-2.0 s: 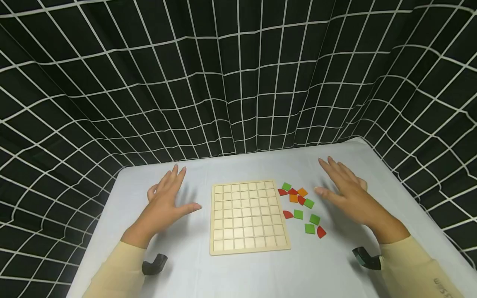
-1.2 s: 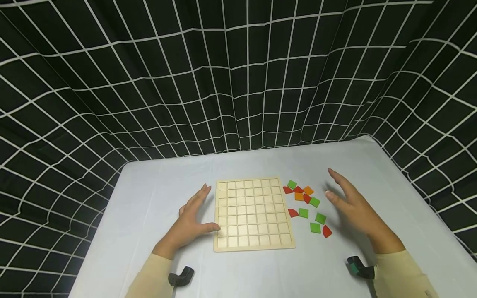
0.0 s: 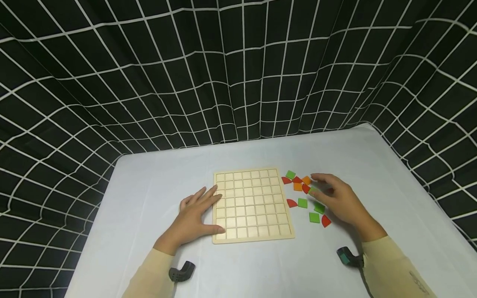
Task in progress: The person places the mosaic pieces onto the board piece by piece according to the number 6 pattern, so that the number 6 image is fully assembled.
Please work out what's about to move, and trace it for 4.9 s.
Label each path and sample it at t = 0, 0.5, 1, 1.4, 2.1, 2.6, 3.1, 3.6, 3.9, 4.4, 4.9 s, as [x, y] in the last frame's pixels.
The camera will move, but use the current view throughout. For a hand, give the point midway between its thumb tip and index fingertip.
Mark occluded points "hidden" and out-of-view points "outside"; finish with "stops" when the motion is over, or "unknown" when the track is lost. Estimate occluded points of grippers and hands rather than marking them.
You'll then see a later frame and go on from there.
green square tile: [312, 191] hidden hidden hidden hidden hidden hidden hidden hidden [314, 201] [313, 202]
right hand: [316, 185] [308, 189] [308, 189] [307, 192] [307, 193] [308, 194] [307, 193] [308, 191] [314, 197] [319, 203] [317, 205]

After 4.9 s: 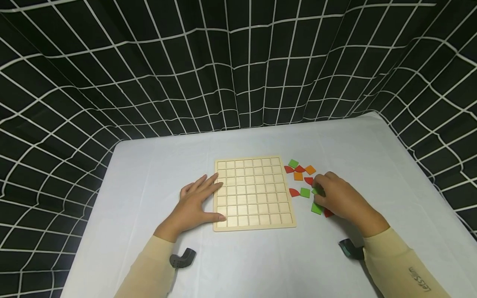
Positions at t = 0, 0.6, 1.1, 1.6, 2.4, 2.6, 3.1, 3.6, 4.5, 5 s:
green square tile: [316, 191] [316, 191] [316, 192] [315, 192] [311, 192] [310, 192] [310, 190] [304, 188] [279, 180] [262, 172]
right hand: [320, 195] [317, 191] [323, 194] [322, 195] [313, 194] [313, 196] [312, 192] [307, 188] [281, 182] [266, 173]

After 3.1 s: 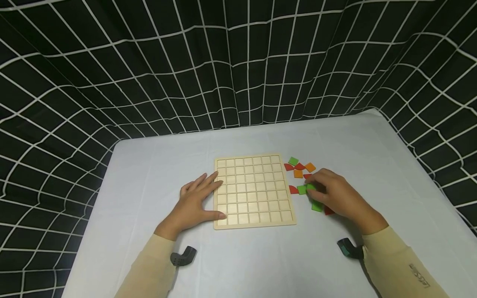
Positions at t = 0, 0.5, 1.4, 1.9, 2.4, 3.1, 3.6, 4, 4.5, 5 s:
green square tile: [310, 188] [304, 186] [279, 178] [262, 170] [254, 166] [249, 168] stops
right hand: [312, 189] [307, 186] [281, 180] [265, 171] [255, 166] [250, 170] [250, 170] [252, 171] [254, 180] [250, 178]

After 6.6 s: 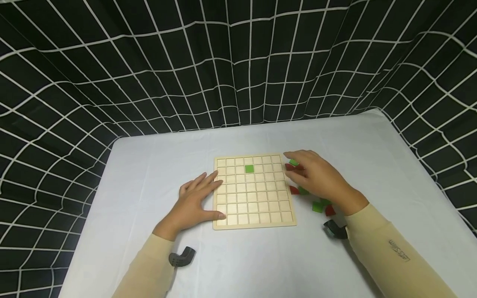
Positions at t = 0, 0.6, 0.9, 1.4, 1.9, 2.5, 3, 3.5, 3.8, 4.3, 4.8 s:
green square tile: [303, 191] [303, 191] [303, 191] [303, 191] [303, 191] [303, 192] [305, 191] [307, 189] [303, 183] [290, 181] [279, 183]
right hand: [290, 165] [305, 183] [308, 189] [307, 192] [306, 194] [307, 196] [308, 196] [311, 191] [307, 185] [294, 183] [282, 186]

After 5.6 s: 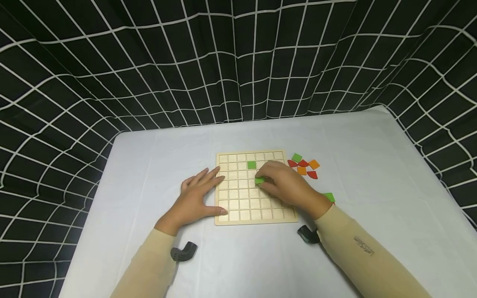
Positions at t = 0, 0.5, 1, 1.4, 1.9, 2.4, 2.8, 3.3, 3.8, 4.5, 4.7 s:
right hand: [263, 183] [256, 186] [257, 184] [261, 192] [263, 190] [290, 180] [311, 181] [322, 181] [319, 196] [322, 209] [320, 205]

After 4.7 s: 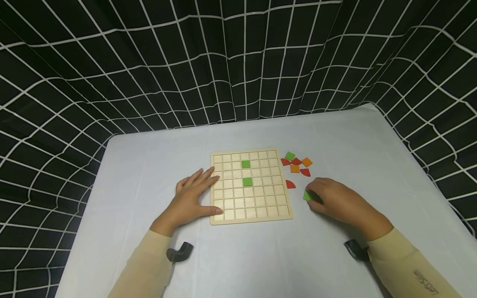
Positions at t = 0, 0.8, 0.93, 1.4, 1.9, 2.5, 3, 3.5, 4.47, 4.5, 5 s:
green square tile: [308, 196] [299, 189] [296, 189] [280, 193] [266, 199] [254, 200] [249, 202] stops
right hand: [313, 201] [302, 193] [299, 191] [284, 195] [269, 201] [257, 203] stops

